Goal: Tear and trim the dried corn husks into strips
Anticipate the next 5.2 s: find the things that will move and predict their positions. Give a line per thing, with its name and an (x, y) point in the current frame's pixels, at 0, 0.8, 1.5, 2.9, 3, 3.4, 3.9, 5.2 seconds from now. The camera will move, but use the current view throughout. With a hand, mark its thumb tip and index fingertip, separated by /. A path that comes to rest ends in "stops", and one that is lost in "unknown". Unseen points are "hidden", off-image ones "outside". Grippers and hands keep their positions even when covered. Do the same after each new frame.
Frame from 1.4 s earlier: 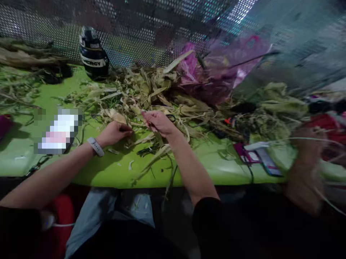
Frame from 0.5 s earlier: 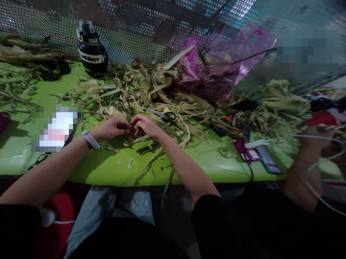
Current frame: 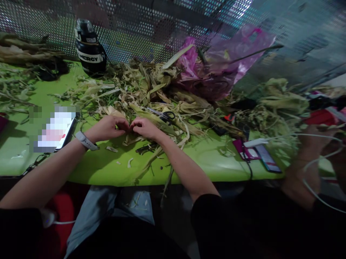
small pale corn husk piece: (130, 129) (129, 124) (129, 125) (131, 125) (131, 125) (129, 124) (126, 128) (125, 135)
left hand: (125, 133)/(129, 132) (128, 126)/(130, 128) (128, 126)/(129, 128) (132, 124)/(130, 120) (132, 123)/(131, 117) (130, 123)/(132, 115) (129, 121)/(130, 113) (70, 213)/(61, 200)
right hand: (134, 129)/(131, 131) (132, 129)/(128, 126) (132, 128)/(131, 126) (135, 125)/(136, 122) (134, 124)/(134, 121) (132, 128)/(133, 126) (127, 135)/(124, 134) (123, 136)/(126, 135)

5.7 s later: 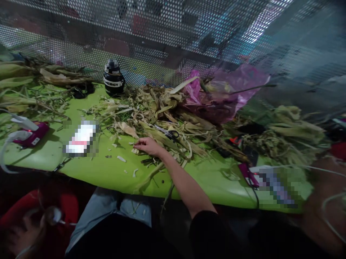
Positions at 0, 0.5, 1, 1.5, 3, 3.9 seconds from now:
small pale corn husk piece: (134, 147) (138, 141) (142, 137) (144, 142) (137, 134) (139, 136)
right hand: (132, 149)/(135, 149) (136, 141)/(136, 140) (141, 133)/(139, 133) (144, 129)/(140, 131) (139, 142)/(138, 147) (140, 137)/(140, 140)

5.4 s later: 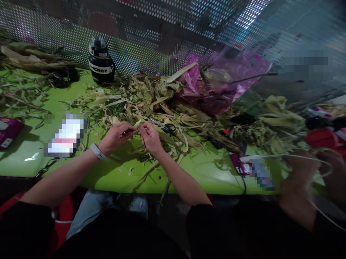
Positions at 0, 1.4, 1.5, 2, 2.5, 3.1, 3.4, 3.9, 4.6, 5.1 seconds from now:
small pale corn husk piece: (136, 127) (138, 135) (138, 136) (135, 132) (134, 134) (135, 135) (134, 133) (139, 124) (139, 132) (139, 137)
left hand: (135, 133)/(135, 133) (135, 139)/(138, 137) (135, 139)/(137, 137) (135, 134)/(132, 135) (134, 131)/(132, 134) (137, 138)/(130, 139) (132, 130)/(126, 136) (127, 120)/(124, 127) (135, 128)/(127, 136) (132, 124)/(134, 125)
right hand: (138, 126)/(140, 131) (134, 130)/(138, 135) (134, 129)/(138, 134) (134, 131)/(138, 132) (134, 130)/(138, 134) (133, 131)/(137, 134) (135, 130)/(138, 133) (147, 125)/(152, 128) (148, 122)/(152, 128) (151, 126)/(155, 131)

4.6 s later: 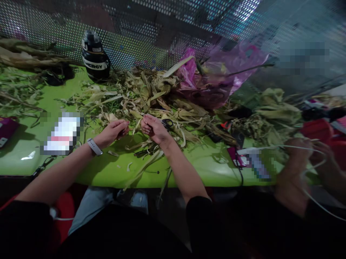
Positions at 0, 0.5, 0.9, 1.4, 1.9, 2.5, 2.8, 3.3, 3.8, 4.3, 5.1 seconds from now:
black-handled scissors: (165, 122) (165, 122) (165, 122) (165, 122) (163, 121) (160, 114) (145, 127) (144, 127) (141, 127) (138, 125) (132, 121)
small pale corn husk piece: (136, 127) (136, 133) (134, 136) (129, 126) (125, 116) (124, 113) (126, 118) (128, 122) (128, 122) (128, 118) (121, 113)
left hand: (131, 123)/(124, 132) (128, 120)/(130, 121) (136, 138)/(137, 137) (131, 129)/(130, 125) (124, 116)/(122, 113) (123, 116)/(121, 112) (126, 121)/(125, 115) (129, 123)/(128, 120) (130, 124)/(128, 121) (127, 121)/(125, 120) (120, 113)/(116, 112)
right hand: (143, 117)/(148, 124) (147, 121)/(152, 126) (148, 119)/(150, 126) (167, 101)/(163, 105) (165, 128)/(166, 125) (157, 119)/(160, 115) (142, 133)/(144, 130) (140, 133)/(142, 131) (138, 134)/(141, 132) (135, 133)/(146, 133) (132, 132)/(140, 131)

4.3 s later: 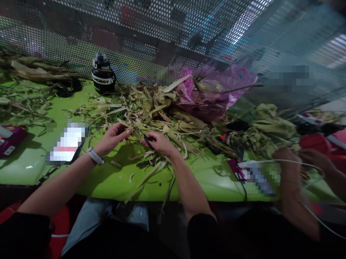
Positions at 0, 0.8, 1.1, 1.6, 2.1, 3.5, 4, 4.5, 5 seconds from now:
black-handled scissors: (145, 137) (139, 134) (138, 132) (140, 132) (141, 130) (146, 139) stops
small pale corn husk piece: (133, 129) (127, 124) (128, 126) (131, 128) (129, 128) (129, 130) (127, 132) stops
left hand: (132, 132)/(130, 131) (126, 125)/(121, 124) (129, 128)/(124, 127) (131, 129)/(126, 129) (130, 129)/(125, 128) (127, 130)/(128, 128) (125, 130)/(127, 129) (125, 128)/(119, 138) (126, 127)/(119, 136)
right hand: (139, 144)/(149, 144) (136, 142)/(143, 142) (139, 140)/(144, 134) (140, 138)/(146, 133) (141, 137)/(146, 136) (150, 139)/(145, 147) (150, 141)/(145, 149) stops

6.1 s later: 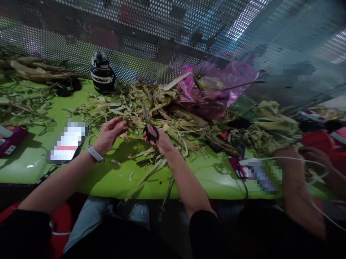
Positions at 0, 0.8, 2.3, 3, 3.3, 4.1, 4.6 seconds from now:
black-handled scissors: (148, 124) (140, 134) (141, 134) (142, 131) (138, 134) stops
small pale corn husk piece: (128, 124) (126, 124) (124, 122) (116, 121) (116, 120) (117, 119) (119, 121)
left hand: (125, 124)/(123, 119) (123, 122)/(121, 120) (121, 121)/(120, 118) (115, 116)/(117, 122) (114, 116)/(114, 122) (116, 116)/(115, 121) (118, 118)/(118, 122)
right hand: (148, 126)/(145, 135) (136, 139)/(139, 144) (135, 140)/(143, 144) (140, 135)/(141, 143) (136, 142)/(140, 147) stops

